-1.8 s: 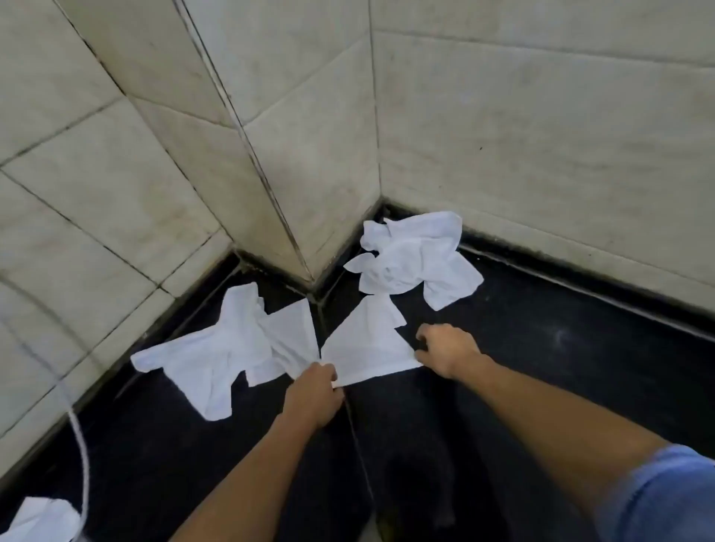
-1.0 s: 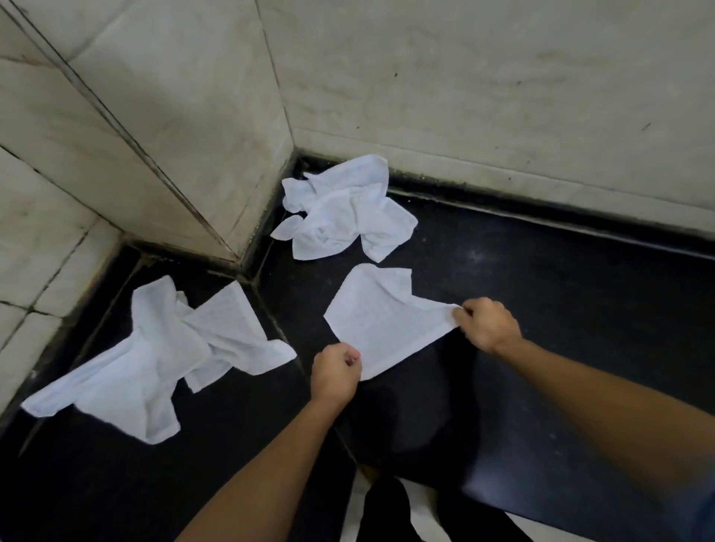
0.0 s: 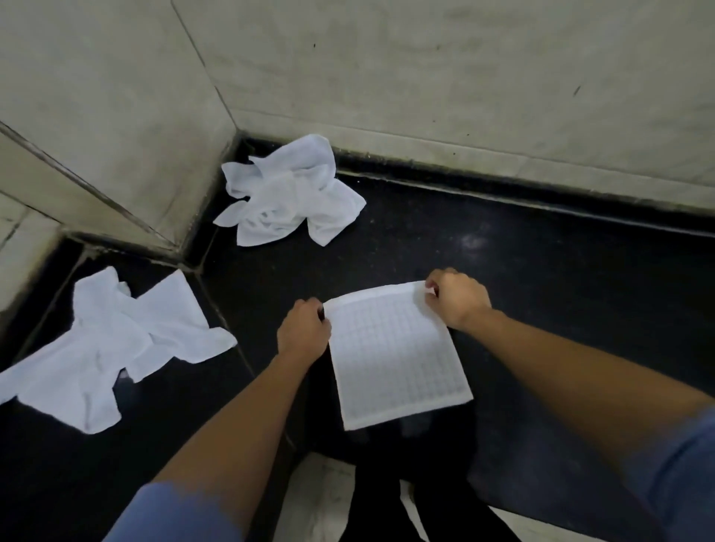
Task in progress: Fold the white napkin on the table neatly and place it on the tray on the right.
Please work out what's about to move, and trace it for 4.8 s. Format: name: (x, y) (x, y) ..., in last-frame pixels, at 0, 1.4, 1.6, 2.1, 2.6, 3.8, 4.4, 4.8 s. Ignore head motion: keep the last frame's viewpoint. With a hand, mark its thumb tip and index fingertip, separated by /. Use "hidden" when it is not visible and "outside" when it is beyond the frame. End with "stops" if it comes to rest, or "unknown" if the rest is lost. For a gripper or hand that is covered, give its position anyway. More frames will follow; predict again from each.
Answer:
white cloth napkin: (393, 355) (404, 346) (409, 362) (405, 336) (396, 336) (405, 339) (364, 345) (362, 348)
left hand: (324, 318)/(321, 311) (368, 439)/(369, 422) (364, 447)/(365, 439) (343, 325)/(343, 326) (359, 348)/(359, 347) (359, 367)/(357, 329) (303, 380)/(291, 360) (324, 361)/(318, 347)
right hand: (428, 291)/(428, 283) (466, 396)/(475, 391) (483, 423)/(481, 408) (450, 305)/(454, 310) (429, 322)/(429, 322) (445, 329)/(455, 332) (344, 349)/(350, 346) (354, 335)/(361, 330)

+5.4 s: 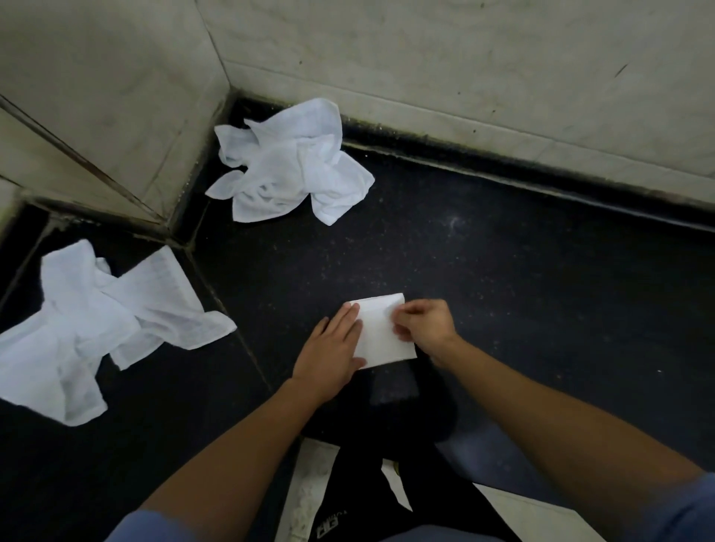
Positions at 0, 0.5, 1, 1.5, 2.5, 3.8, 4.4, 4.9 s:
white cloth napkin: (380, 331) (379, 333) (384, 338) (584, 364) outside outside outside outside
left hand: (365, 354)/(359, 313) (359, 343)/(353, 310) (297, 326)/(296, 313) (470, 306)/(471, 288) outside outside outside outside
right hand: (393, 319)/(394, 320) (400, 313)/(399, 305) (381, 323)/(383, 316) (590, 355)/(603, 363) outside outside outside outside

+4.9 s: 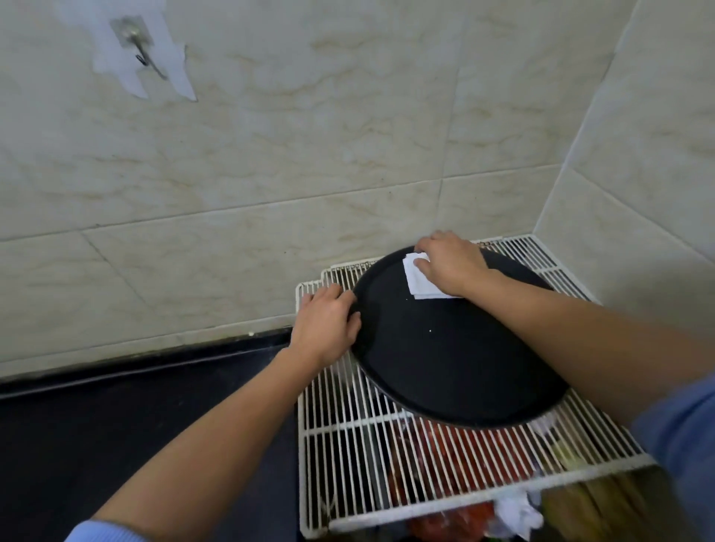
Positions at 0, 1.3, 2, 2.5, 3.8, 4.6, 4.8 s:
right hand: (417, 256)/(419, 247) outside outside outside outside outside outside

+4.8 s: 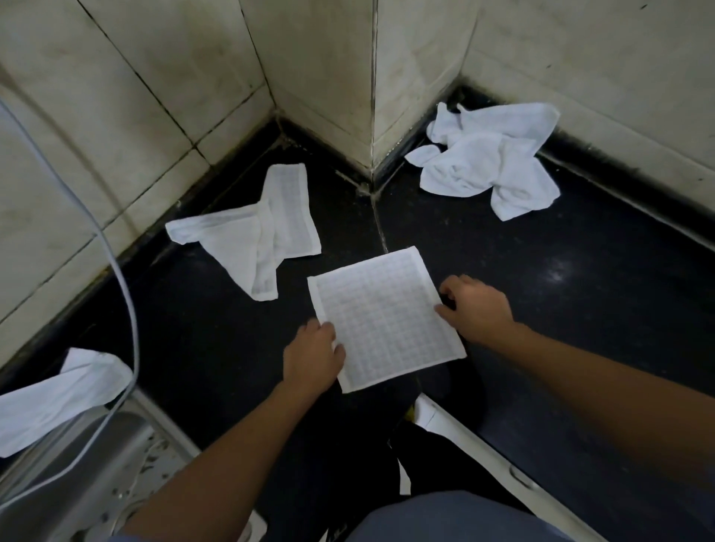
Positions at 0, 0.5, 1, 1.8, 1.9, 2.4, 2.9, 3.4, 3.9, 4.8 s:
white cloth napkin: (384, 317) (383, 316) (381, 313) (381, 314) (381, 310) (376, 304) (372, 300) (375, 302) (374, 301) (339, 315)
left hand: (342, 339)/(331, 337) (344, 335)/(319, 285) (362, 411)/(361, 399) (330, 355)/(330, 363) (320, 331)/(322, 339) (307, 305)/(308, 312) (342, 338)/(336, 345) (330, 336)/(327, 323) (328, 338)/(317, 302) (270, 367)/(261, 348)
right hand: (436, 304)/(444, 288) (409, 283)/(407, 251) (479, 387)/(461, 364) (447, 300)/(449, 303) (436, 280)/(438, 280) (414, 258)/(418, 255) (412, 316)/(412, 316) (433, 281)/(437, 280) (417, 281)/(422, 280) (301, 328)/(321, 308)

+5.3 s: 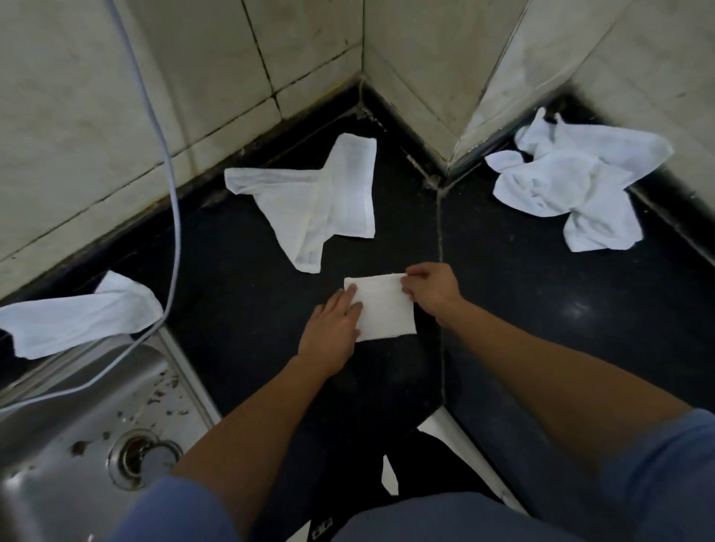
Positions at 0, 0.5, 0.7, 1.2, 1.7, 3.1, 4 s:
white cloth napkin: (381, 306) (379, 307) (376, 309) (396, 324) (587, 397) hidden hidden
left hand: (357, 326)/(360, 297) (354, 325)/(355, 299) (331, 325)/(330, 303) (304, 349)/(307, 329) (461, 341)/(469, 320) unknown
right hand: (403, 283)/(406, 274) (414, 319)/(411, 320) (373, 289)/(372, 266) (399, 315)/(398, 303) (599, 382)/(605, 373) unknown

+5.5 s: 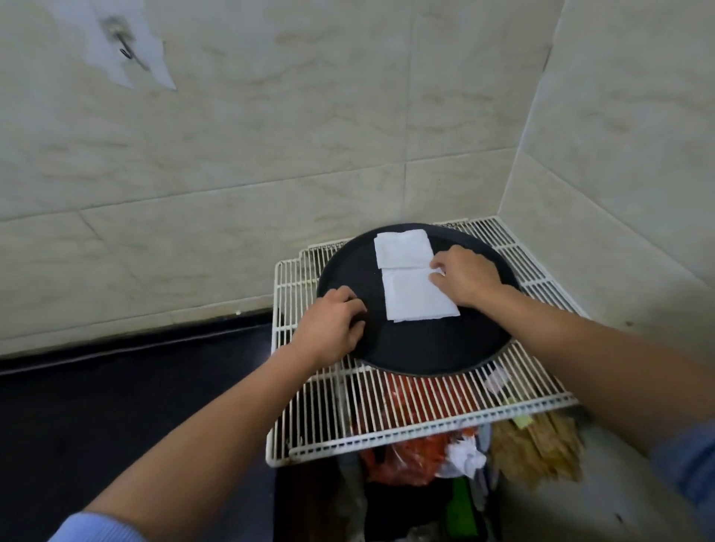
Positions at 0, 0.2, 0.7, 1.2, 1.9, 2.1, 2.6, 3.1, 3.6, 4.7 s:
white cloth napkin: (418, 294) (407, 307) hidden hidden hidden hidden hidden hidden hidden hidden
left hand: (364, 321)/(366, 309) (288, 332)/(290, 320) outside outside outside outside outside outside outside outside
right hand: (431, 270)/(431, 262) (360, 273)/(363, 269) outside outside outside outside outside outside outside outside

